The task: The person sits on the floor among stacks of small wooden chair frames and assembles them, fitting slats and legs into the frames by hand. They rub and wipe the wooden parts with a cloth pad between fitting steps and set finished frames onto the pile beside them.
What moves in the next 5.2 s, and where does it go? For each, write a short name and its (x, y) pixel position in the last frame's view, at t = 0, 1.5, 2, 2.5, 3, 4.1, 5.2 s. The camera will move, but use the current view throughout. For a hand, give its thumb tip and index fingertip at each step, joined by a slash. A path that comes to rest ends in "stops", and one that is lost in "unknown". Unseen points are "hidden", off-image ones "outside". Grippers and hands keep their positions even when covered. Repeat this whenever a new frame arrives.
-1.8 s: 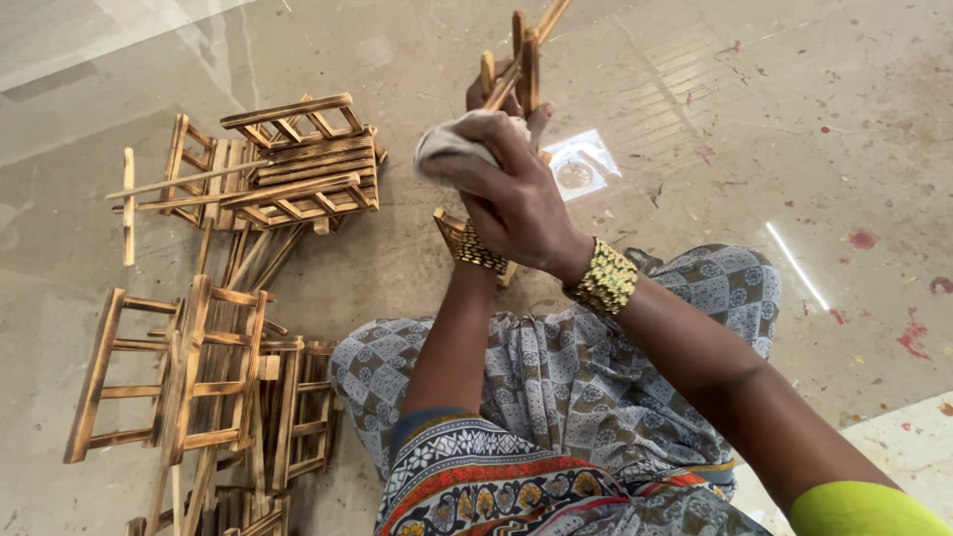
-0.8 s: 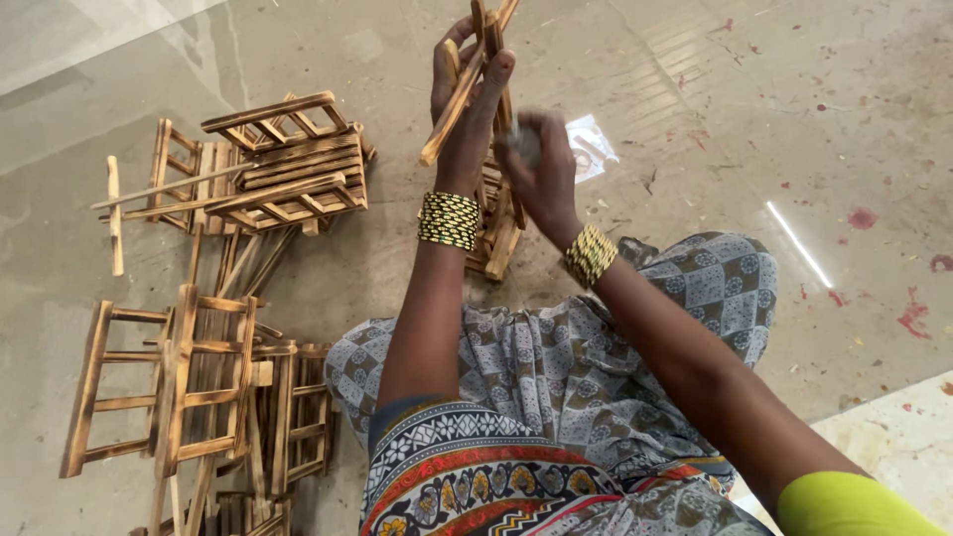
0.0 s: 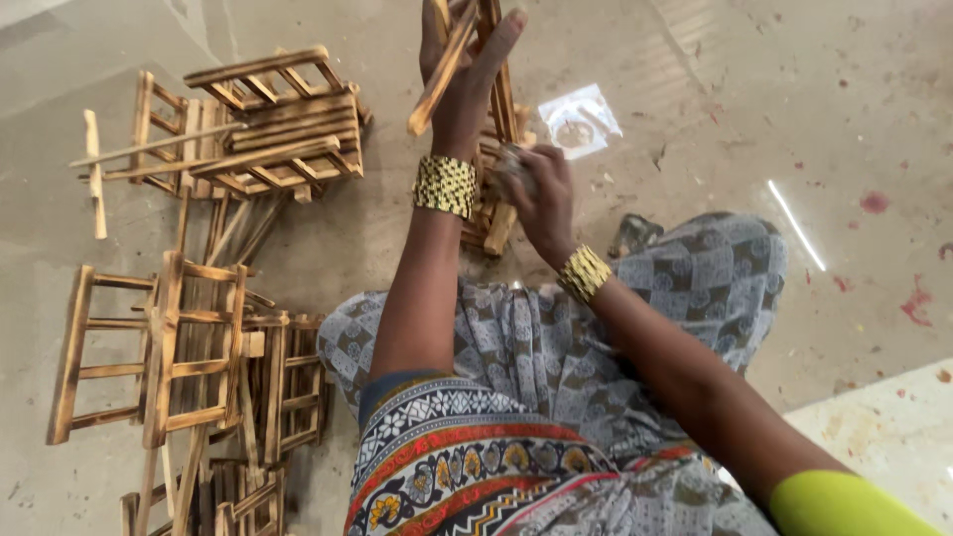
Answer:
small wooden cart frame with long poles: (494, 127) (517, 137) (508, 155) (497, 151) (485, 158) (497, 143) (458, 140)
whitish cloth pad: (514, 176) (553, 118) (540, 128) (527, 138) (484, 102) (515, 197) (573, 102)
left hand: (513, 33)/(478, 0) (519, 88)/(460, 12) (539, 72)/(484, 16) (489, 72)/(449, 3) (456, 77)/(408, 10) (477, 130)/(449, 121) (368, 156)/(394, 113)
right hand: (504, 176)/(516, 168) (534, 123)/(552, 115) (507, 108)/(515, 91) (520, 133)/(520, 114) (480, 106)/(484, 92) (513, 238)/(503, 211) (552, 120)/(548, 110)

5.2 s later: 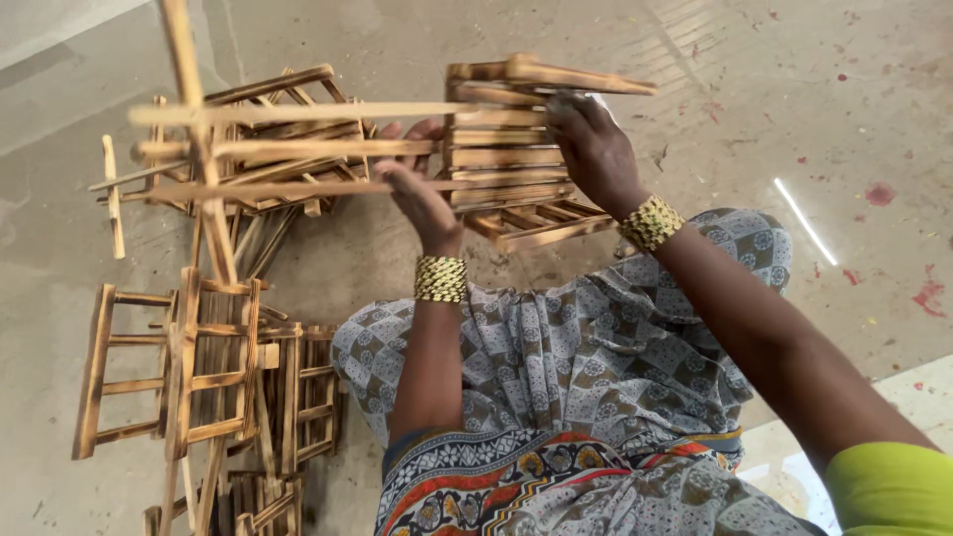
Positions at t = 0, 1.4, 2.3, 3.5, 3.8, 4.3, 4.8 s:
small wooden cart frame with long poles: (462, 149) (471, 152) (501, 158) (495, 178) (501, 160) (496, 154) (501, 124)
whitish cloth pad: (573, 107) (516, 209) hidden (459, 113) (512, 97) (518, 84) (496, 154)
left hand: (374, 168)/(399, 125) (428, 151)/(430, 129) (479, 157)/(474, 152) (492, 153)/(462, 132) (489, 146)/(438, 103) (474, 69)/(459, 4) (493, 88)/(449, 12)
right hand: (553, 126)/(549, 116) (521, 246)/(509, 200) (511, 214)/(508, 210) (453, 123)/(454, 84) (507, 105)/(503, 85) (511, 101)/(509, 73) (496, 162)/(501, 143)

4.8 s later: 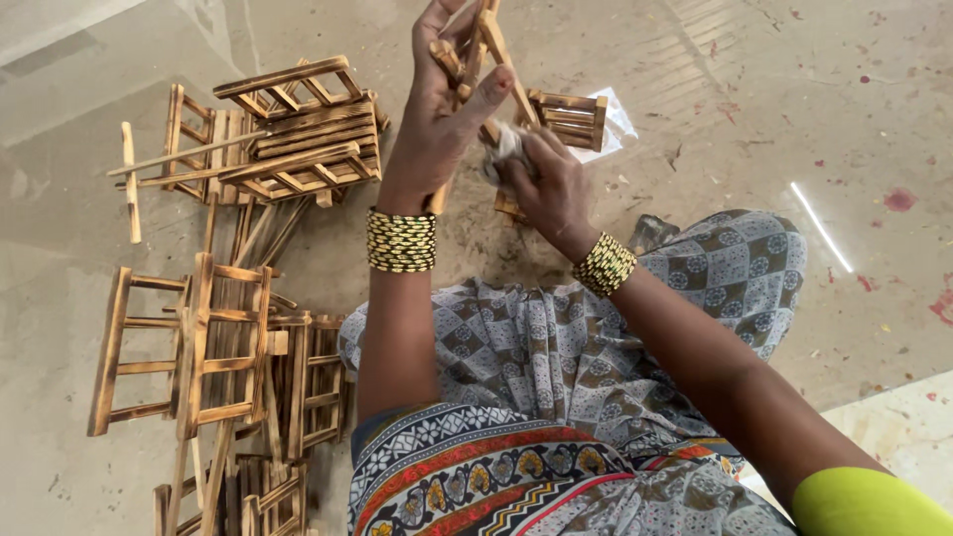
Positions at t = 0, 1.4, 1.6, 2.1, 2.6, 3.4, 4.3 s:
small wooden cart frame with long poles: (514, 119) (505, 151) (512, 150) (513, 147) (511, 150) (482, 144) (569, 135)
whitish cloth pad: (508, 149) (513, 104) (501, 33) (522, 71) (534, 62) (544, 199) hidden
left hand: (507, 82)/(465, 4) (487, 82)/outside (496, 84)/outside (493, 67)/outside (490, 62)/outside (380, 53)/(365, 20) (449, 220)/(454, 217)
right hand: (507, 157)/(513, 138) (520, 103)/(518, 98) (521, 64)/(529, 25) (516, 89)/(524, 58) (524, 80)/(537, 44) (540, 207)/(534, 174) (603, 157)/(592, 156)

